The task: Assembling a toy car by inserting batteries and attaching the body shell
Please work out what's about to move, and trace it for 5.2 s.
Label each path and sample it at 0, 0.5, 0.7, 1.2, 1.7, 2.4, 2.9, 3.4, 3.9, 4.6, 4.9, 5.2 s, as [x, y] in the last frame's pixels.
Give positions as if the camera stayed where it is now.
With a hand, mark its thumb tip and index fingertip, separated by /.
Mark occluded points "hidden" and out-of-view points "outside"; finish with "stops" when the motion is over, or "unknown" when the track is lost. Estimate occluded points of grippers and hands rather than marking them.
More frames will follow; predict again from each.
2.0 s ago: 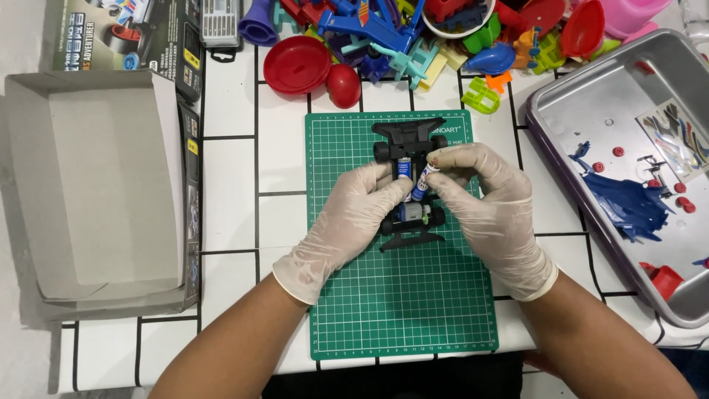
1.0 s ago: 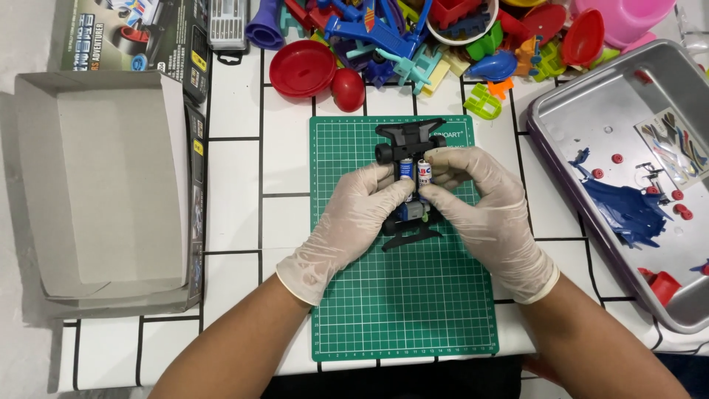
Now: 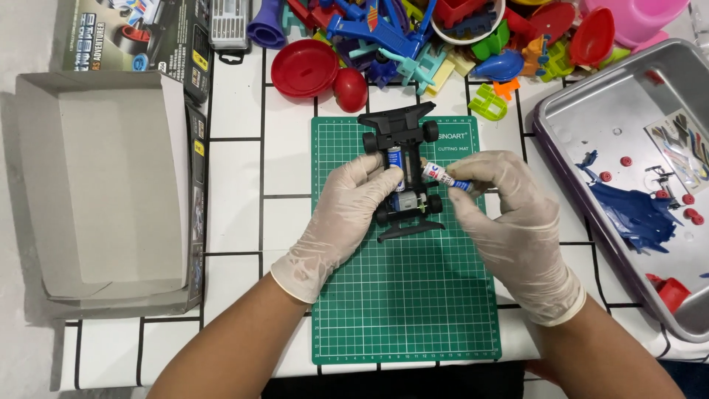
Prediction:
black toy car chassis: [403, 172] [404, 175] [408, 177] [406, 175] [405, 174] [404, 172] [402, 173] [411, 175] [417, 179] [415, 183] [414, 183] [407, 178]
blue and white AA battery: [395, 165] [397, 166] [401, 169] [400, 167] [398, 165] [398, 162] [397, 162] [405, 166] [410, 169] [408, 172] [408, 172] [400, 166]
blue and white AA battery: [444, 177] [415, 168] [416, 169] [416, 169] [415, 165] [414, 161] [411, 161] [420, 166] [425, 171] [423, 174] [422, 175] [415, 168]
left hand: [413, 169]/[412, 152] [415, 171]/[414, 152] [418, 174]/[419, 155] [415, 173]/[417, 157] [416, 171]/[415, 155] [417, 168]/[412, 149] [413, 167]/[411, 151] [424, 171]/[422, 156] [427, 177]/[425, 161] [432, 185]/[426, 163] [431, 184]/[423, 163] [422, 175]/[414, 159]
right hand: [449, 186]/[453, 173] [420, 196]/[421, 186] [422, 191]/[423, 184] [421, 189]/[433, 168] [421, 186]/[429, 179] [422, 179]/[431, 178] [415, 179]/[427, 176] [418, 192]/[435, 175] [421, 197]/[425, 174] [420, 204]/[422, 182] [416, 209]/[419, 183] [411, 193]/[414, 163]

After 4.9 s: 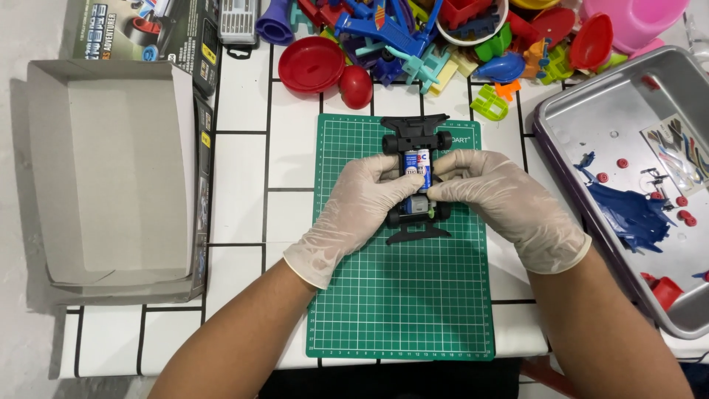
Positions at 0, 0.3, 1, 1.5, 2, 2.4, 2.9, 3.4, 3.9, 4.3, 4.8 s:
black toy car chassis: [417, 177] [410, 172] [425, 192] [408, 173] [412, 166] [417, 165] [420, 166] [414, 164] [413, 163] [410, 161] [400, 159]
blue and white AA battery: [411, 166] [403, 161] [420, 176] [401, 158] [407, 159] [414, 162] [422, 160] [665, 105] [658, 173] [642, 175] [642, 175]
blue and white AA battery: [424, 170] [417, 163] [436, 163] [420, 165] [451, 150] [458, 172] [462, 171] [626, 149] [649, 167] [659, 174] [666, 181]
left hand: [434, 177]/[426, 159] [425, 169]/[417, 154] [440, 188]/[426, 171] [423, 168]/[411, 153] [409, 163]/[408, 144] [412, 169]/[411, 137] [419, 165]/[418, 136] [407, 161]/[416, 140] [405, 162]/[412, 140] [399, 159]/[407, 141] [388, 151]/[399, 138]
right hand: [418, 203]/[421, 178] [414, 187]/[417, 159] [446, 147]/[431, 147] [419, 183]/[430, 146] [456, 168]/[438, 145] [416, 185]/[422, 168] [422, 182]/[425, 176] [665, 104]/[628, 120] [640, 182]/[669, 163] [641, 178]/[654, 176] [418, 196]/[422, 147]

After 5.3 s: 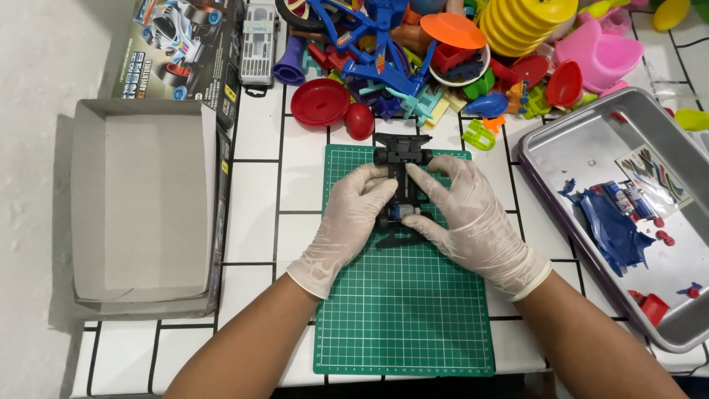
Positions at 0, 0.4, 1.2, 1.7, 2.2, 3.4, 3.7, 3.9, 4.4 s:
small black plastic battery clip: hidden hidden hidden hidden hidden [662, 188] [553, 182] [465, 160] [438, 181]
right hand: [400, 222]/[409, 166] [404, 222]/[410, 168] [403, 229]/[405, 195] [404, 229]/[408, 198] [434, 240]/[437, 192] [671, 192]/[665, 189] [582, 192]/[582, 185] [490, 159]/[488, 139] [450, 181]/[452, 151]

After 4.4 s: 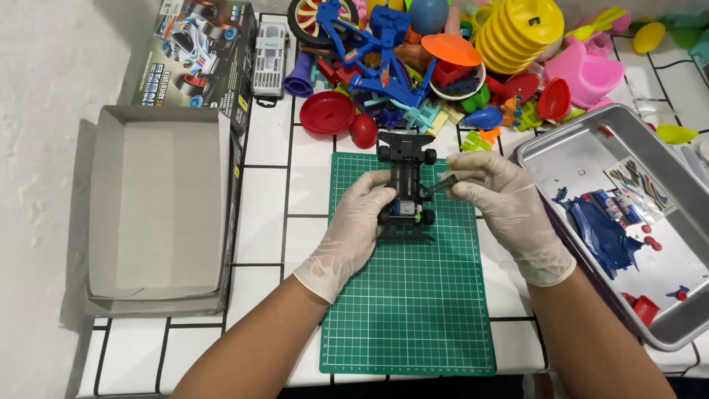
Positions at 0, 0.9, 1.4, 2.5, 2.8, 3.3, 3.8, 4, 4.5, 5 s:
black toy car chassis: [407, 185] [417, 192] [416, 189] [418, 190] [420, 194] [419, 213] stops
small black plastic battery clip: [440, 186] [419, 185] [418, 185] [417, 188] [422, 190] hidden hidden hidden hidden hidden
left hand: [400, 189]/[403, 176] [409, 197]/[409, 178] [412, 185]/[411, 173] [411, 188]/[411, 174] [415, 193]/[414, 179] [425, 209]/[421, 194] [432, 207]/[426, 193] stops
right hand: [451, 186]/[452, 158] [427, 191]/[429, 176] [426, 194]/[433, 174] [423, 195]/[431, 172] [437, 185]/[474, 133] [422, 198]/[432, 160] [430, 197]/[435, 162] [427, 199]/[438, 166] [431, 203]/[437, 164] [430, 202]/[433, 160]

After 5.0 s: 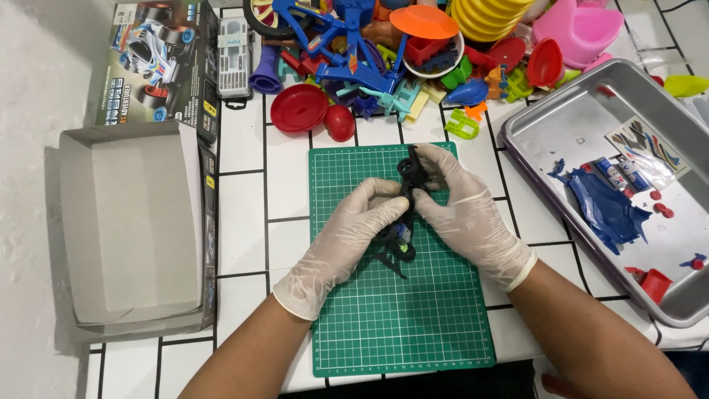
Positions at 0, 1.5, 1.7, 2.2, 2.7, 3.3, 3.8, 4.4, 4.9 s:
black toy car chassis: [405, 211] [383, 206] [382, 205] [398, 216] [404, 216] [399, 209] [381, 181] [378, 191] [372, 188]
left hand: [414, 201]/[408, 188] [372, 167]/[384, 180] [372, 168]/[384, 181] [409, 201]/[403, 196] [407, 205]/[410, 196] [394, 203]/[402, 191] [379, 176]/[375, 167] [382, 181]/[374, 176] [365, 178]/[361, 170]
right hand: [412, 194]/[412, 149] [419, 191]/[401, 188] [427, 186]/[407, 170] [406, 197]/[411, 149] [414, 206]/[409, 140] [410, 192]/[419, 134] [396, 193]/[400, 175] [390, 200]/[392, 184] [603, 183]/[603, 168]

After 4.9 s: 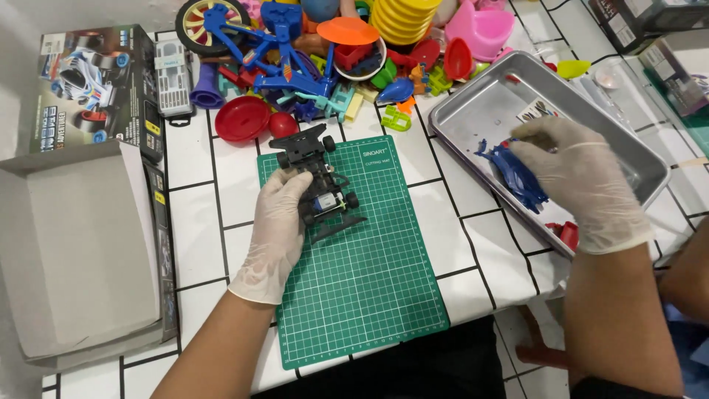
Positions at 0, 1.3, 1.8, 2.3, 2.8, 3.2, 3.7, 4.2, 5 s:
black toy car chassis: [318, 182] [316, 184] [301, 177] [305, 177] [308, 176] [307, 183] [306, 186] [308, 186] [313, 186]
small black plastic battery clip: [319, 183] [316, 182] [301, 176] [303, 176] [307, 175] hidden hidden hidden hidden
blue car body shell: [515, 175] [450, 144] [355, 133] [334, 173] [337, 166] [324, 180] stops
left hand: [309, 173]/[306, 166] [294, 168]/[328, 164] [276, 163]/[313, 158] [278, 166]/[301, 159] [281, 166]/[308, 157] [288, 170]/[304, 144] [293, 171]/[310, 147] [295, 173]/[311, 149] [312, 189]/[307, 162]
right hand: [512, 151]/[511, 139] [473, 161]/[450, 139] [397, 104]/[351, 107] [341, 217]/[331, 160] [349, 209]/[337, 152] [336, 228]/[325, 167] [334, 227]/[327, 167] [336, 227]/[329, 168] [331, 220]/[327, 167]

